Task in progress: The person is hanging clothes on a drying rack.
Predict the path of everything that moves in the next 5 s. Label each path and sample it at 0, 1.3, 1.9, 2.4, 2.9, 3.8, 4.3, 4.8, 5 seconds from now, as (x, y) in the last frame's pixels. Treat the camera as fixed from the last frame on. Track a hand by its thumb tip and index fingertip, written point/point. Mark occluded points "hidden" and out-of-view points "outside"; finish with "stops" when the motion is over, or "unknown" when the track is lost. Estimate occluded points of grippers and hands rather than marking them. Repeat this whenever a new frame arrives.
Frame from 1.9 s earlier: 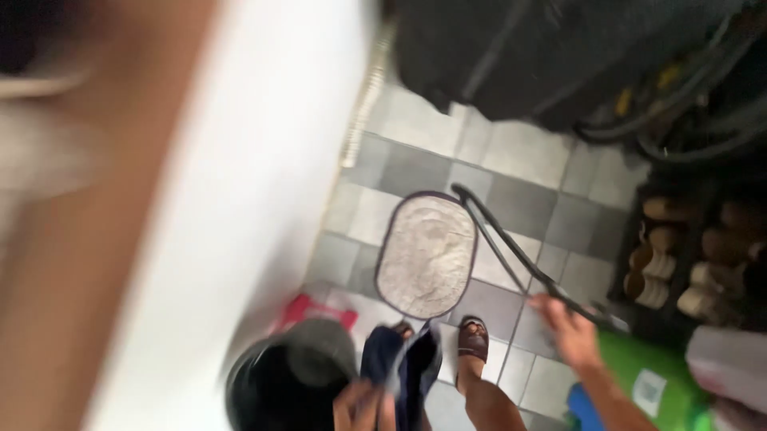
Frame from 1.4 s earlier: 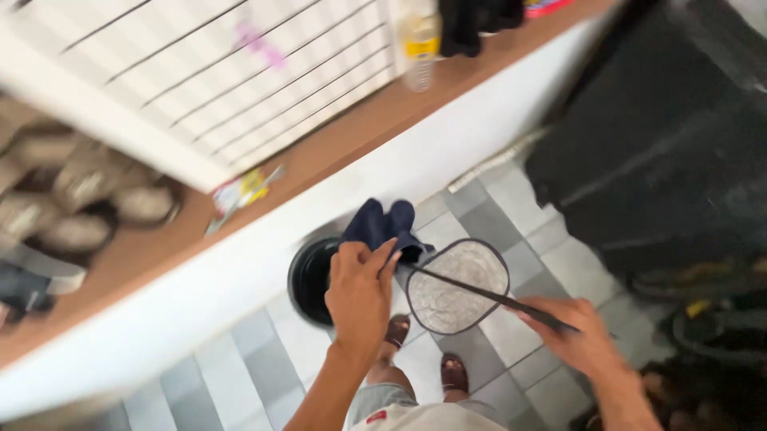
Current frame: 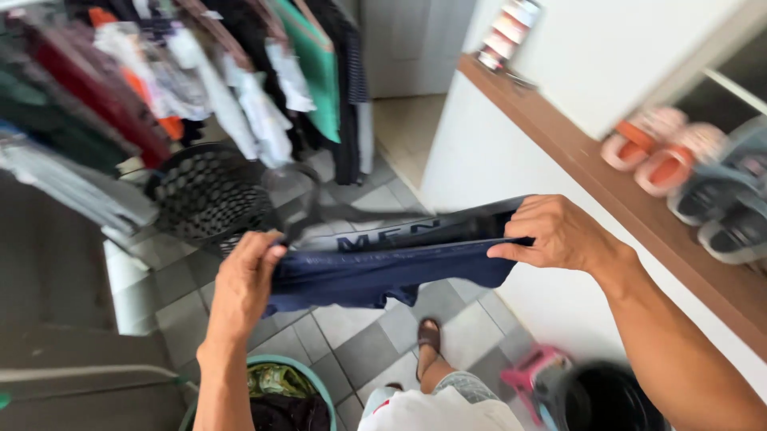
thick black plastic hanger: (330, 218) (369, 37) hidden hidden hidden hidden hidden hidden hidden
navy boxer briefs: (389, 266) (389, 76) (319, 64) (307, 35) (313, 42) (304, 47) stops
peach plastic hanger: hidden (308, 8) (308, 8) (308, 8) (308, 8) outside (341, 3) (319, 68) (212, 124)
left hand: (283, 247)/(280, 236) (213, 72)/(205, 66) (223, 87)/(223, 85) (207, 130)/(208, 133) (220, 128)/(221, 130) (169, 106)/(174, 108) (172, 102)/(174, 103) (112, 107)/(120, 109) (99, 126)/(69, 111)
right hand: (490, 256)/(532, 242) (411, 69)/(424, 74) (319, 40)/(326, 35) (291, 15)/(294, 8) (292, 20)/(303, 15) (278, 16)/(290, 8) (344, 24)/(341, 15) (339, 71)/(337, 74) (230, 101)/(228, 106)

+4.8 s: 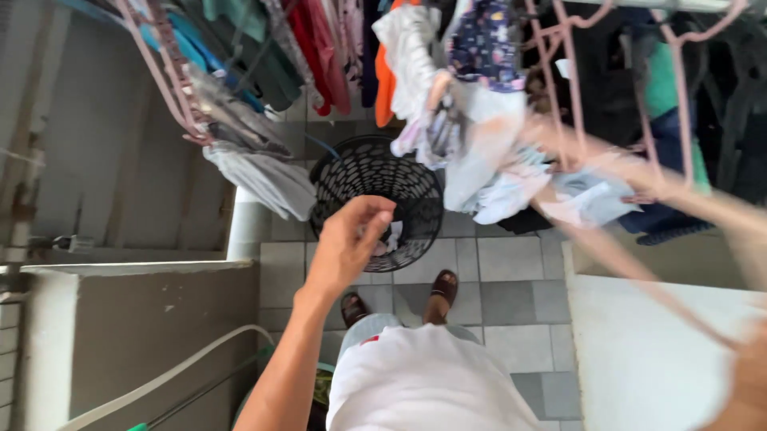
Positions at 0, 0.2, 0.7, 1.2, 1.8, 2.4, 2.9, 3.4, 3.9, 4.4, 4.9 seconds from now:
peach plastic hanger: (659, 221) (471, 240) (364, 246) (385, 38) (354, 77) stops
small white top: hidden hidden hidden hidden (318, 204) (326, 208) (332, 213) (318, 263) (328, 235) (333, 226) (330, 209)
left hand: (385, 217)/(387, 208) (359, 246)/(332, 205) (317, 251)/(312, 240) (299, 214)/(274, 190) (283, 233)/(278, 223) (330, 269)/(327, 267) (293, 252)/(298, 248) (304, 235)/(303, 245) (290, 226)/(273, 235) (267, 195)/(288, 188) (274, 222)/(290, 183)
right hand: (723, 307)/(712, 302) (542, 288)/(531, 286) (429, 239)/(418, 230) (416, 108)/(413, 52) (342, 208)/(335, 202) (355, 237)/(358, 230) (351, 210)/(349, 207) (357, 230)/(361, 232) (363, 245)/(382, 246) (377, 204)/(380, 174) (374, 219)/(375, 204)

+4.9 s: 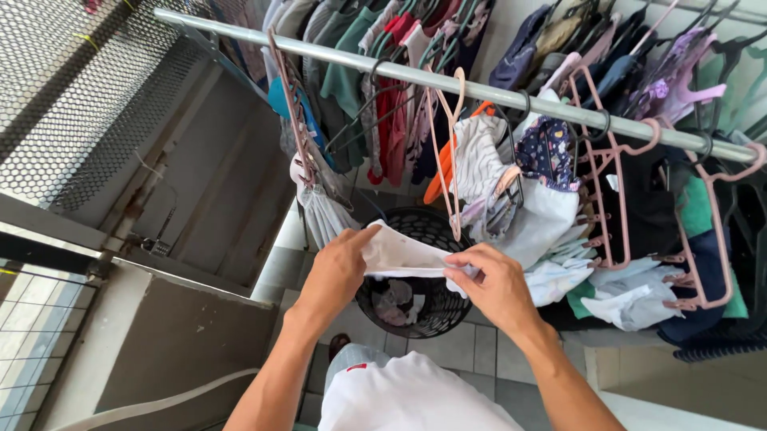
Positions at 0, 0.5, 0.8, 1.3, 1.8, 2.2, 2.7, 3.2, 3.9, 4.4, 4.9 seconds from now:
peach plastic hanger: (448, 146) (448, 146) (448, 146) (448, 146) (448, 146) (448, 146) (448, 146) (433, 116) (378, 127) (393, 131) (393, 131)
small white top: (407, 256) (354, 238) (314, 242) (306, 225) (388, 249) (390, 261) (434, 275) (501, 290) (443, 175) (442, 162) (442, 162)
thin black hanger: (366, 110) (368, 115) (366, 118) (401, 197) (413, 206) (391, 218) (414, 239) (530, 244) (463, 120) hidden hidden
left hand: (355, 258)/(378, 226) (335, 242)/(344, 202) (286, 237)/(294, 197) (273, 208)/(283, 172) (345, 214)/(372, 191) (339, 233)/(358, 207) (373, 252)/(391, 234) (453, 146)/(417, 120) (386, 147)/(376, 143) (354, 173)/(348, 156) (359, 300)/(346, 294)
right hand: (449, 273)/(451, 259) (366, 123)/(368, 123) (360, 112)/(359, 129) (443, 218)/(441, 205) (435, 225)/(444, 221) (458, 280)/(470, 270) (498, 248)/(496, 209) (578, 295)/(579, 275) (466, 152)/(474, 142) (434, 240)/(434, 237) (398, 351)/(383, 336)

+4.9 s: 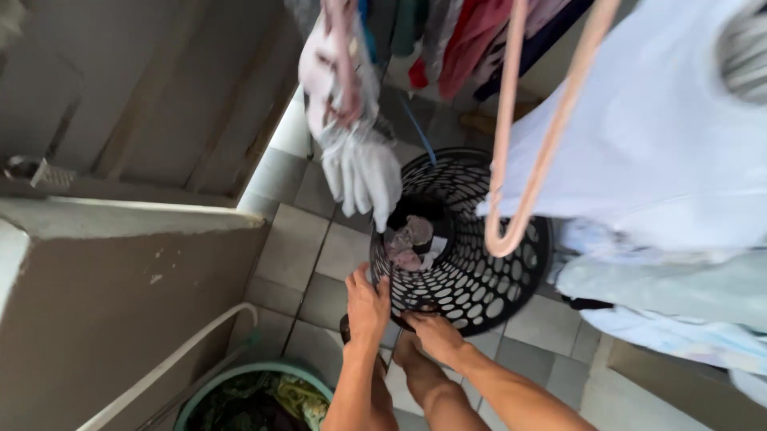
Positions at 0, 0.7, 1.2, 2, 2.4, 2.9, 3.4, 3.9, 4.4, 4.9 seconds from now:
patterned underwear with yellow trim: hidden (385, 256) (394, 276) (438, 412) (483, 426) outside outside outside (483, 424) (229, 216)
plain pink underwear: (405, 255) (383, 280) (411, 295) (556, 413) outside outside outside outside outside (350, 369)
left hand: (383, 278)/(366, 264) (352, 309)/(339, 305) (353, 325)/(342, 321) outside outside outside outside outside/(578, 410) outside/(492, 376) (77, 141)/(159, 130)
right hand: (419, 334)/(402, 311) (396, 275)/(394, 257) (415, 289)/(417, 287) (557, 346)/(530, 355) outside/(555, 409) outside/(659, 410) outside outside outside/(513, 399) (338, 282)/(337, 270)

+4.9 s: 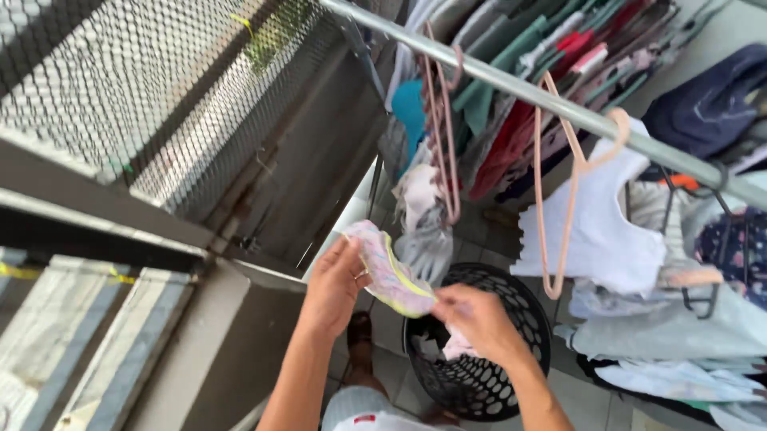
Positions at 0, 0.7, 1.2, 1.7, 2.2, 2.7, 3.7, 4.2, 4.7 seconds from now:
patterned underwear with yellow trim: (386, 273) (391, 128) (396, 117) (402, 113) (395, 119) (390, 128) (390, 114) (400, 124) (404, 128)
plain pink underwear: (459, 344) (442, 117) (446, 126) (439, 124) (444, 126) (436, 112) (437, 118) (432, 112) (457, 126)
left hand: (351, 237)/(372, 233) (401, 115)/(400, 123) (418, 96)/(420, 103) (412, 101)/(416, 106) (421, 110)/(414, 113) (408, 113)/(410, 115) (394, 101)/(390, 106) (400, 110)/(403, 109) (406, 109)/(405, 111)
right hand: (438, 312)/(432, 307) (439, 89)/(450, 83) (439, 96)/(438, 94) (429, 94)/(426, 93) (414, 100)/(436, 108) (408, 87)/(418, 86) (413, 89)/(420, 90) (409, 85)/(417, 90) (457, 76)/(456, 75)

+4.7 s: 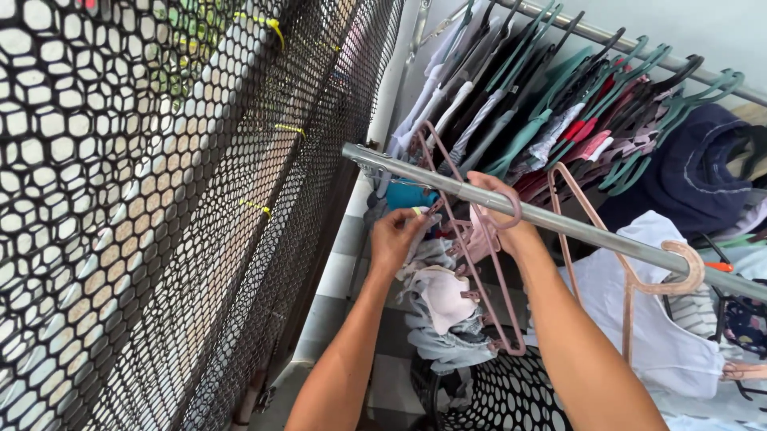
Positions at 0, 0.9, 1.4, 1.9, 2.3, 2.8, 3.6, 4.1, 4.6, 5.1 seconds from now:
plain pink underwear: (482, 233) (535, 320) outside (480, 423) (415, 334) (404, 244) (414, 238) (417, 248) stops
left hand: (422, 218)/(417, 214) (514, 351)/(511, 364) outside outside (402, 315)/(405, 307) (431, 229)/(428, 236) (425, 233)/(430, 237) (429, 232)/(438, 226) (411, 272)/(390, 278) (424, 334)/(414, 322)
right hand: (475, 183)/(469, 176) (571, 307)/(568, 296) (648, 368)/(643, 347) (529, 420)/(526, 405) (564, 265)/(542, 266) (465, 217)/(457, 208) (447, 231)/(459, 214) (446, 233)/(454, 215) (510, 261)/(507, 236) outside/(521, 414)

